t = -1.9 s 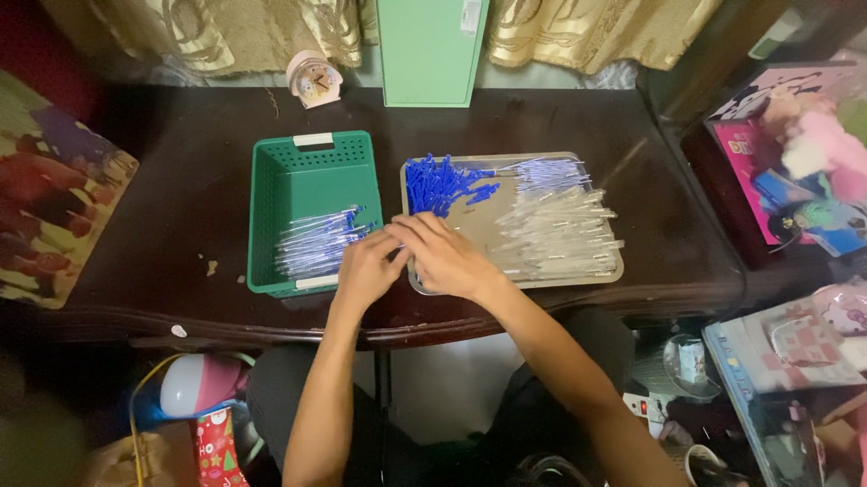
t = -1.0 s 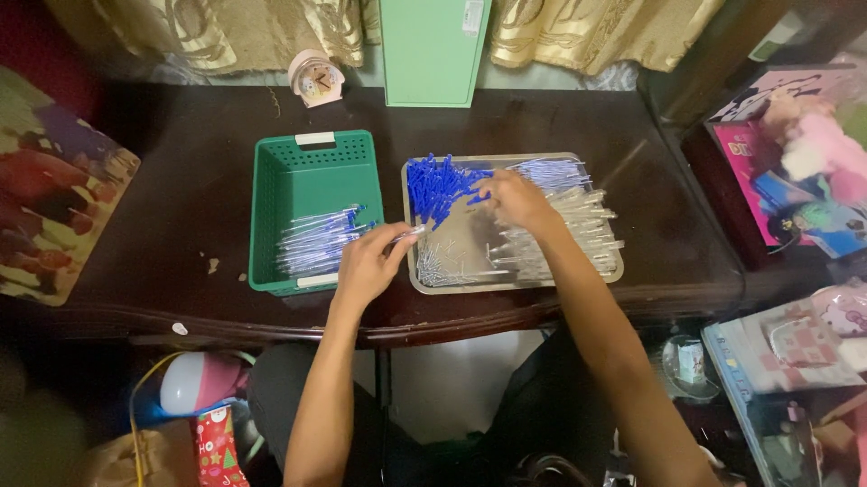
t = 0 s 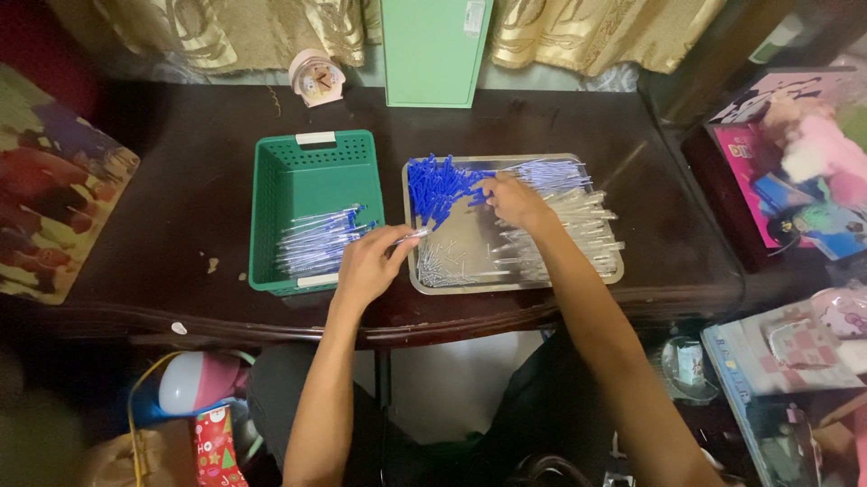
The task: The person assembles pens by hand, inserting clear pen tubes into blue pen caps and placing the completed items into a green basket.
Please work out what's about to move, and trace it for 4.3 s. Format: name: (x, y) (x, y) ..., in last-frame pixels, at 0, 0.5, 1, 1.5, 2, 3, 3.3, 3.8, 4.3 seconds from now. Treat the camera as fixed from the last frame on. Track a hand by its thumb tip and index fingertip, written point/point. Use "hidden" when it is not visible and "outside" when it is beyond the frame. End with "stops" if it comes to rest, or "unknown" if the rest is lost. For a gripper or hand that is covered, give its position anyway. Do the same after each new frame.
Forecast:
blue pen cap: (478, 200) (469, 199) (452, 225) (449, 231) (442, 235) (432, 244) (417, 236) hidden hidden
left hand: (417, 242)/(415, 235) (417, 242)/(416, 235) (417, 242)/(414, 229) (418, 242)/(418, 234) (420, 245)/(420, 239) (423, 248)/(425, 243) (406, 242)/(409, 238) (329, 250)/(334, 250) (498, 181)/(501, 181)
right hand: (488, 206)/(488, 200) (480, 208)/(475, 201) (464, 226)/(452, 220) (461, 229)/(449, 224) (456, 236)/(443, 231) (443, 247)/(433, 238) (451, 239)/(447, 215) (579, 193)/(583, 180) (626, 199)/(627, 191)

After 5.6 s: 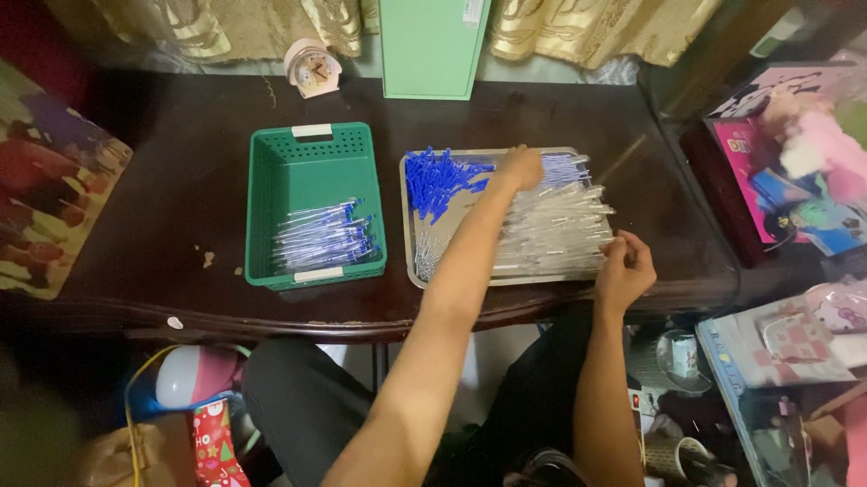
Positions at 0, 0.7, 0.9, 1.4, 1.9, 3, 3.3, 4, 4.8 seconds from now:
left hand: (534, 166)/(533, 167) (553, 228)/(549, 225) (524, 197)/(523, 192) (513, 209)/(509, 208) (513, 207)/(511, 205) (574, 241)/(573, 236) (530, 189)/(529, 188) (532, 196)/(530, 191) (521, 196)/(521, 194)

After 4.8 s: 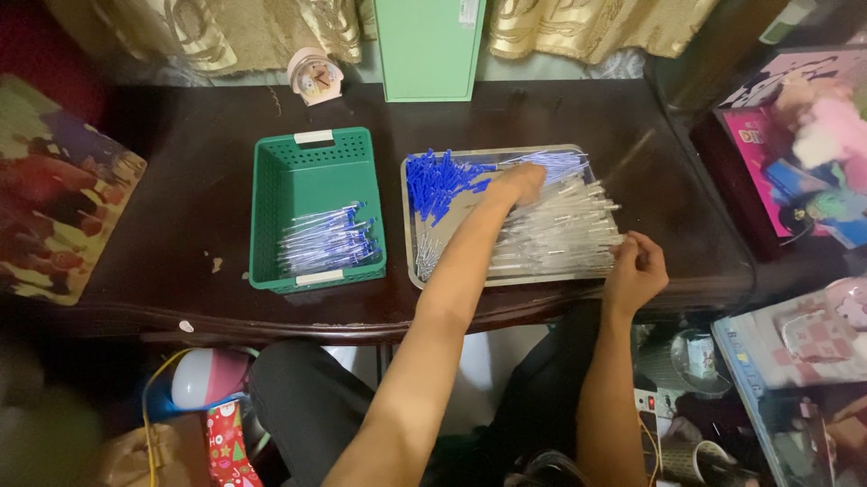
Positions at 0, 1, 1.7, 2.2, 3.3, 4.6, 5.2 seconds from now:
left hand: (533, 195)/(533, 193) (531, 191)/(540, 172) (534, 193)/(535, 191) (535, 186)/(544, 177) (557, 226)/(568, 216) (543, 201)/(538, 196) (539, 197)/(537, 195)

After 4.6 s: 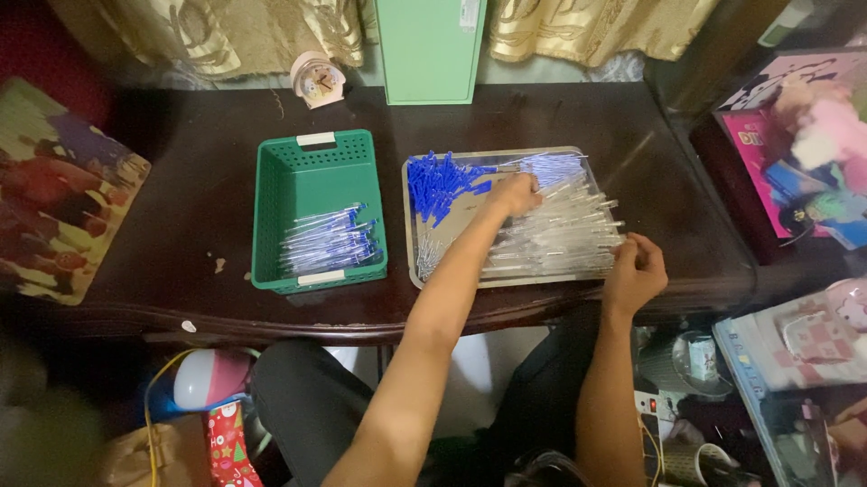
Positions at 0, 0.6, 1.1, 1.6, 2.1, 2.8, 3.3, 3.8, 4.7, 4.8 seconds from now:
clear pen tube: hidden hidden hidden hidden hidden hidden hidden hidden (494, 224) (485, 245)
left hand: (543, 203)/(538, 198) (539, 199)/(537, 198) (513, 192)/(508, 192) (566, 218)/(569, 218) (571, 205)/(570, 204) (571, 193)/(570, 195) (527, 197)/(520, 196) (529, 195)/(527, 196) (480, 236)/(487, 238) (463, 248)/(470, 249)
right hand: (627, 243)/(629, 235) (627, 242)/(627, 234) (628, 241)/(628, 234) (630, 241)/(629, 234) (629, 242)/(629, 234) (629, 240)/(630, 234) (628, 242)/(630, 234) (629, 242)/(629, 234) (567, 234)/(583, 207) (528, 236)/(525, 227)

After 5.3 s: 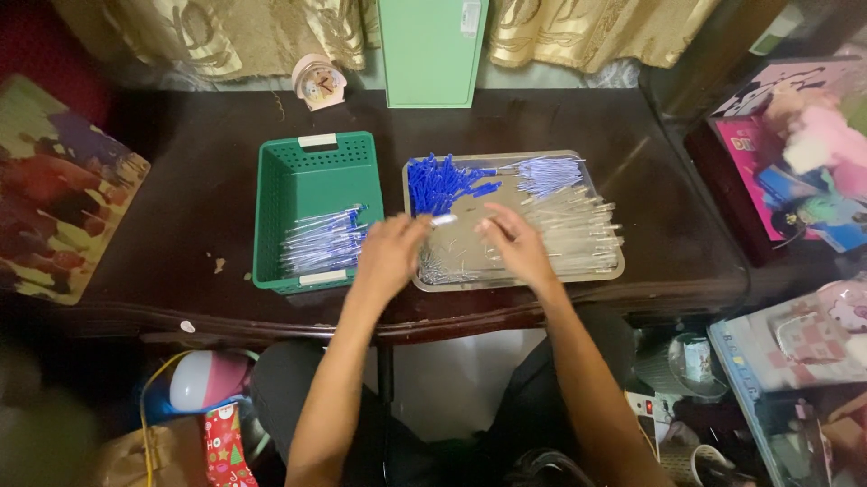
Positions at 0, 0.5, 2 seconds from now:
right hand: (483, 226)/(483, 207) (492, 263)/(493, 257) (482, 234)/(477, 226)

